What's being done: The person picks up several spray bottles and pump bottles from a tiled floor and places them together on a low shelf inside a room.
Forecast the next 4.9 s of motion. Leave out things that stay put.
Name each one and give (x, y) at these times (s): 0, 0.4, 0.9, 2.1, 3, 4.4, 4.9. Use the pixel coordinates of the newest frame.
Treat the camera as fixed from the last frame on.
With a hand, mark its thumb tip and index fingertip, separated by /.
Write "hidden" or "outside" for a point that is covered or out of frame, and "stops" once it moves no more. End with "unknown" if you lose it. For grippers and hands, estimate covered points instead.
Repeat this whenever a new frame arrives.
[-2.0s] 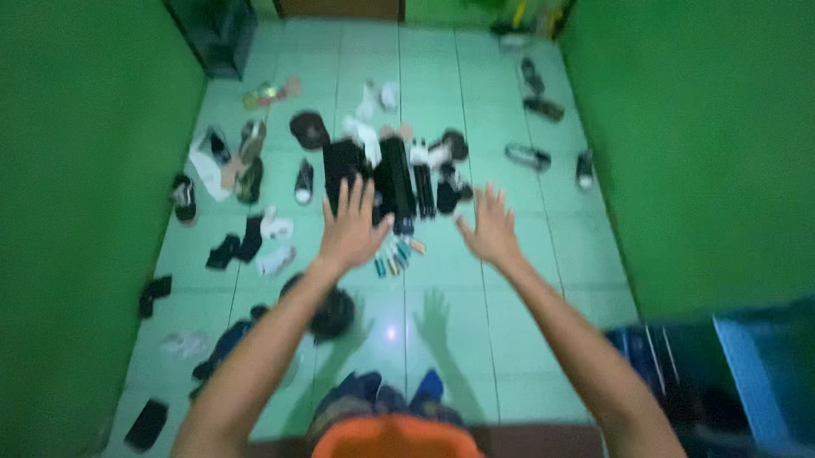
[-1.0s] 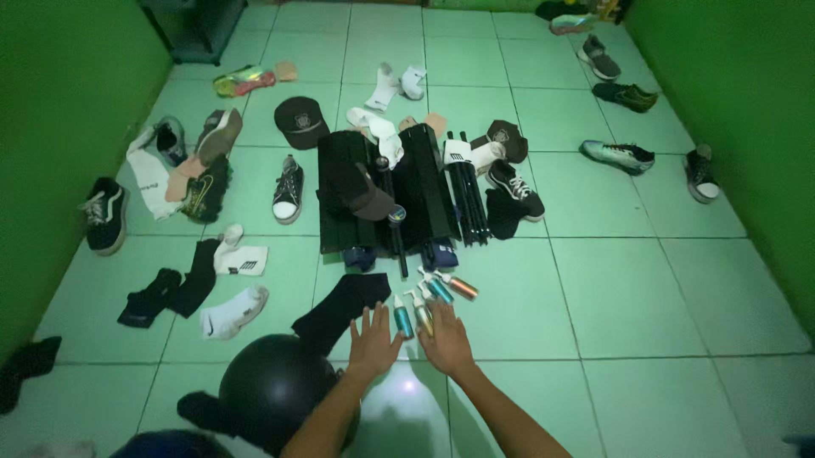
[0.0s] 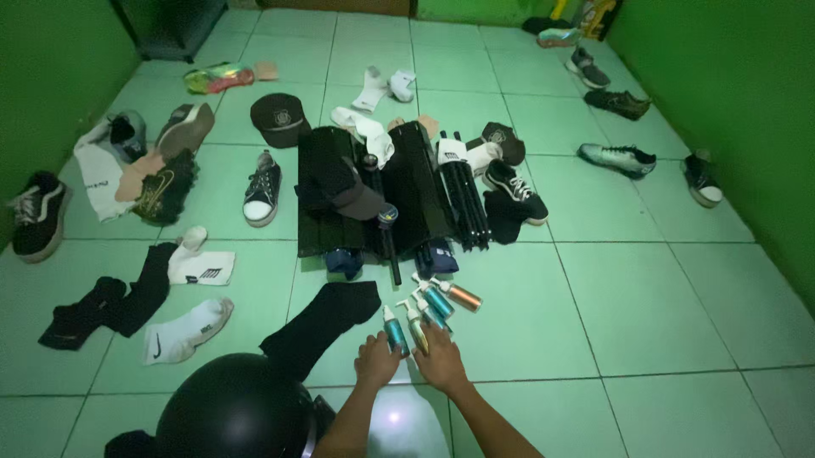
teal spray bottle with white cap: (395, 333) (396, 328) (391, 312) hidden hidden hidden hidden
left hand: (401, 347)/(385, 340) (408, 343)/(390, 340) (403, 330)/(389, 320) unknown

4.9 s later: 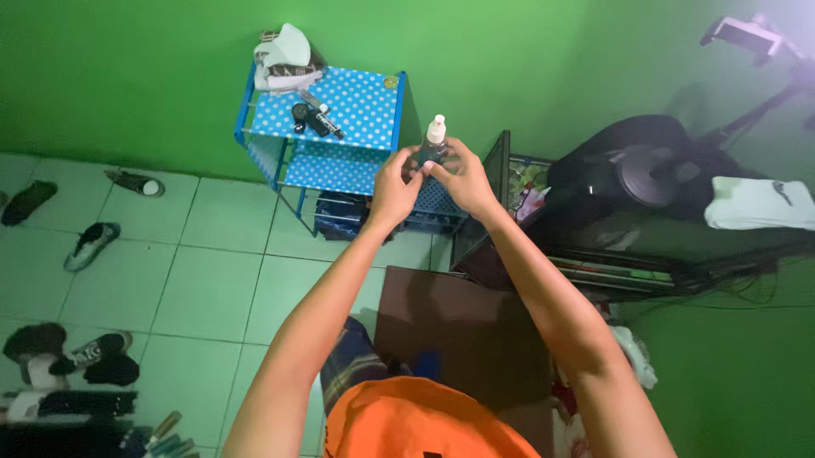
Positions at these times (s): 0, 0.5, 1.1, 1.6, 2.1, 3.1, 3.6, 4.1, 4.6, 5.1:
teal spray bottle with white cap: (432, 146) (435, 161) (423, 179) (419, 180) (415, 180) (415, 175) (416, 174) (413, 176) (413, 176) hidden
left hand: (429, 167)/(418, 149) (420, 173)/(423, 153) (419, 193)/(415, 174) (412, 203)/(408, 182) (414, 204)/(406, 184) (413, 206)/(410, 188) (416, 204)/(408, 185) (416, 199)/(406, 181) (416, 192)/(408, 172) (361, 154)/(333, 131)
right hand: (428, 165)/(438, 141) (432, 163)/(440, 147) (422, 181)/(429, 168) (415, 188)/(424, 177) (414, 189)/(420, 178) (417, 188)/(423, 173) (414, 191)/(422, 175) (418, 195)/(427, 182) (420, 184)/(428, 175) (376, 134)/(388, 118)

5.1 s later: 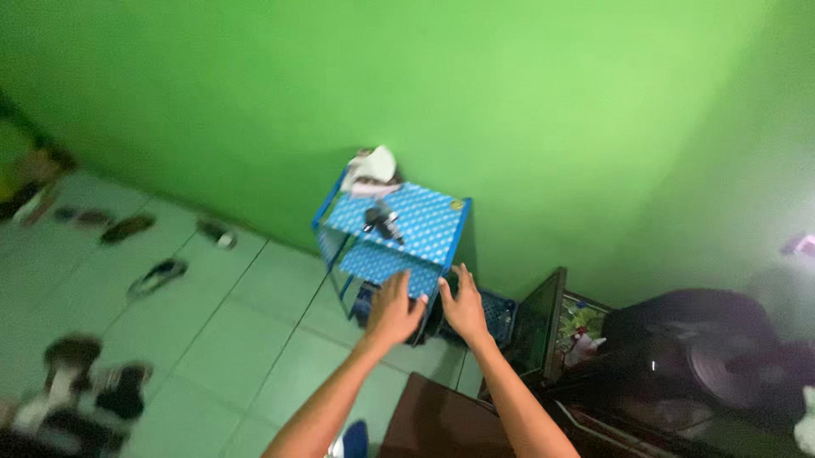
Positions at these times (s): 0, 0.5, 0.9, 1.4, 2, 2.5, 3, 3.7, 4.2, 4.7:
left hand: (424, 299)/(404, 271) (237, 407)/(185, 400) outside outside outside outside outside outside outside outside
right hand: (442, 280)/(456, 266) (281, 357)/(286, 323) outside outside outside outside outside outside outside outside

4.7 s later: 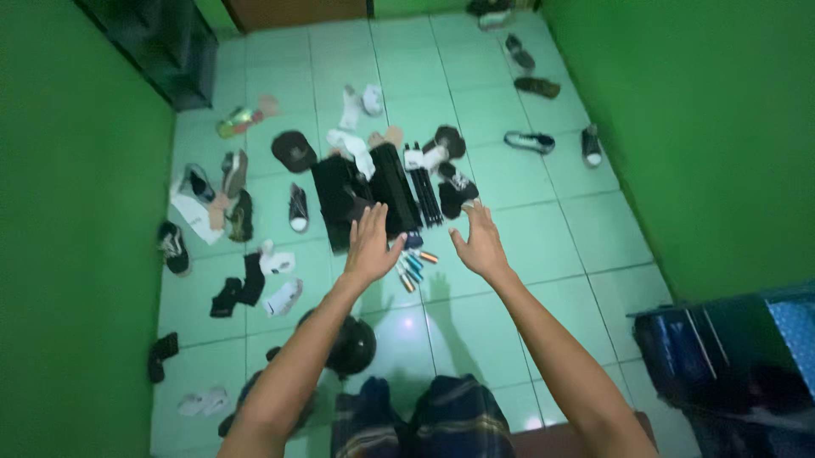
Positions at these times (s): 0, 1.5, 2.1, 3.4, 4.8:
amber bottle with white pump: (407, 282) (407, 282) (413, 284) (422, 243) (535, 284)
left hand: (404, 238)/(382, 206) (420, 284)/(410, 269) (423, 289)/(411, 284) (428, 252)/(413, 240) (518, 273)/(522, 250)
right hand: (453, 232)/(466, 207) (436, 280)/(443, 266) (433, 281)/(439, 267) (435, 264)/(443, 251) (527, 274)/(552, 259)

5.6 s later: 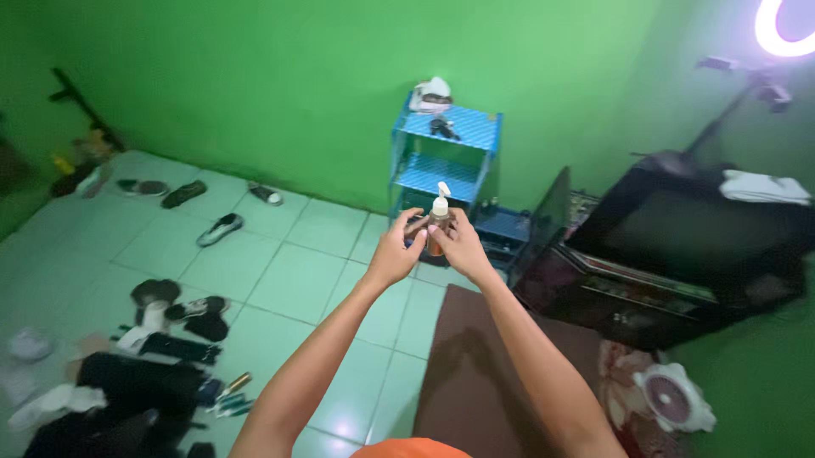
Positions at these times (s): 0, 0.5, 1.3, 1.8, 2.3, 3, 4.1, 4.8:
amber bottle with white pump: (438, 229) (524, 228) (524, 150) (542, 130) (546, 136) (508, 196) (498, 211) (495, 209)
left hand: (424, 233)/(419, 211) (515, 235)/(516, 214) (513, 153)/(516, 138) (531, 132)/(533, 121) (536, 145)/(540, 130) (497, 208)/(500, 195) (488, 218)/(486, 206) (487, 222)/(485, 212)
right hand: (432, 230)/(438, 212) (522, 234)/(527, 214) (522, 160)/(536, 141) (534, 138)/(547, 122) (538, 142)/(549, 133) (502, 199)/(512, 193) (496, 213)/(502, 204) (494, 212)/(500, 202)

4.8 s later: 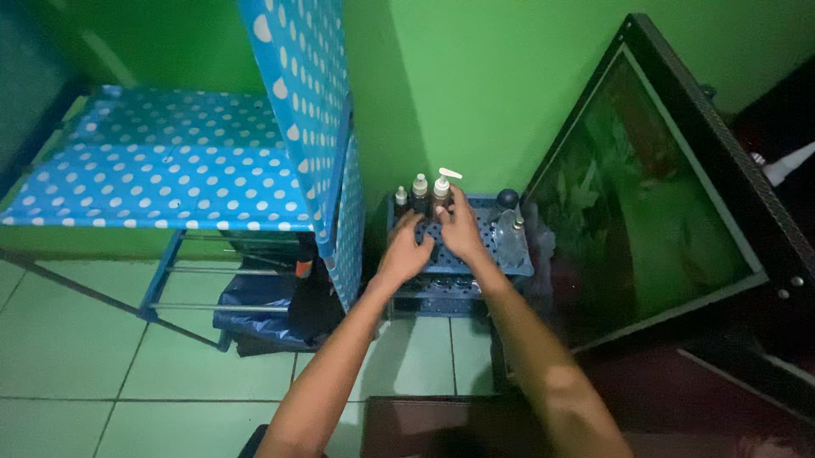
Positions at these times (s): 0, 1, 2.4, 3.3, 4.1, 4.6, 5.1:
left hand: (428, 236)/(419, 214) (430, 239)/(417, 212) (426, 231)/(408, 212) (462, 148)/(440, 144) unknown
right hand: (440, 209)/(448, 184) (440, 216)/(449, 197) (443, 221)/(454, 197) (468, 154)/(488, 141) unknown

